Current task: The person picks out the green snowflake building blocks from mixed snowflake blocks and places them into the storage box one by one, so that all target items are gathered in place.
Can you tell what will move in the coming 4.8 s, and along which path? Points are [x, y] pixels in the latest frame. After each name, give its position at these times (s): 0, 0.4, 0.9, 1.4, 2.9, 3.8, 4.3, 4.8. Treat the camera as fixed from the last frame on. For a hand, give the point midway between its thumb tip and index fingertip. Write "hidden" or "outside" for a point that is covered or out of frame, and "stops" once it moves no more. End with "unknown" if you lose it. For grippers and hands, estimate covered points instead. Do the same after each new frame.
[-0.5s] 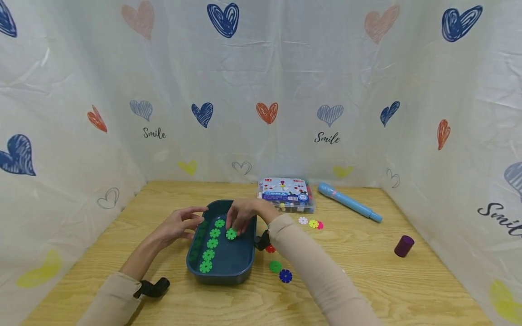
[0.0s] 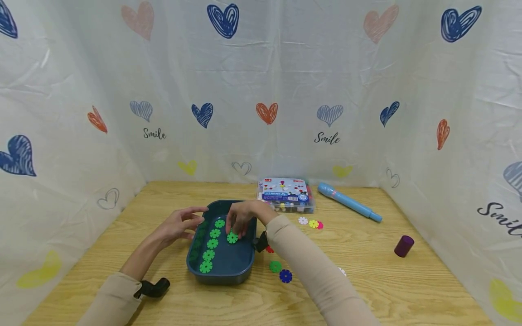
green snowflake block: hidden hidden [269, 234] [269, 234] [271, 235] [274, 233] [277, 229] [276, 218]
right hand: [227, 235] [227, 234] [236, 220] [265, 218] [268, 238] [272, 232] [275, 227] [273, 217]

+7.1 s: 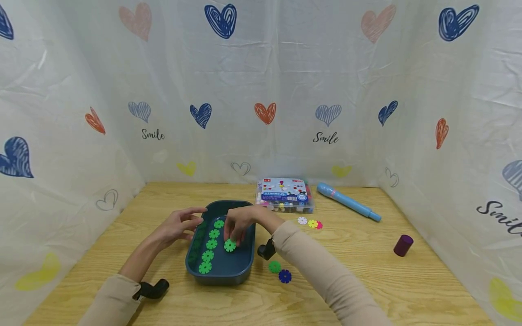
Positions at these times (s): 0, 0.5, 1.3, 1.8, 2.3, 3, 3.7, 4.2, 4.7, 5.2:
right hand: [225, 242] [224, 246] [252, 223] [275, 237] [277, 259] [273, 270] [273, 271] [274, 273] [274, 271] [271, 276]

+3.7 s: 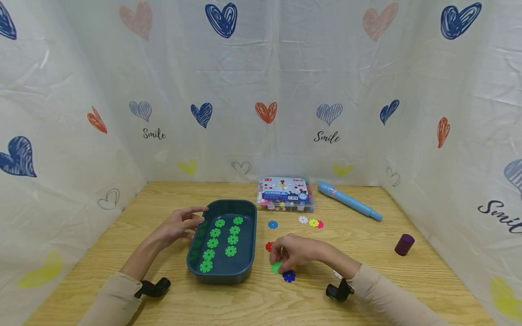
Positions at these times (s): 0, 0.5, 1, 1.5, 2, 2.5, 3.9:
green snowflake block: [277, 267] [278, 268] [278, 267] [275, 270] [275, 268] [270, 252] [232, 252]
right hand: [274, 270] [275, 272] [275, 270] [272, 275] [273, 272] [266, 250] [227, 247]

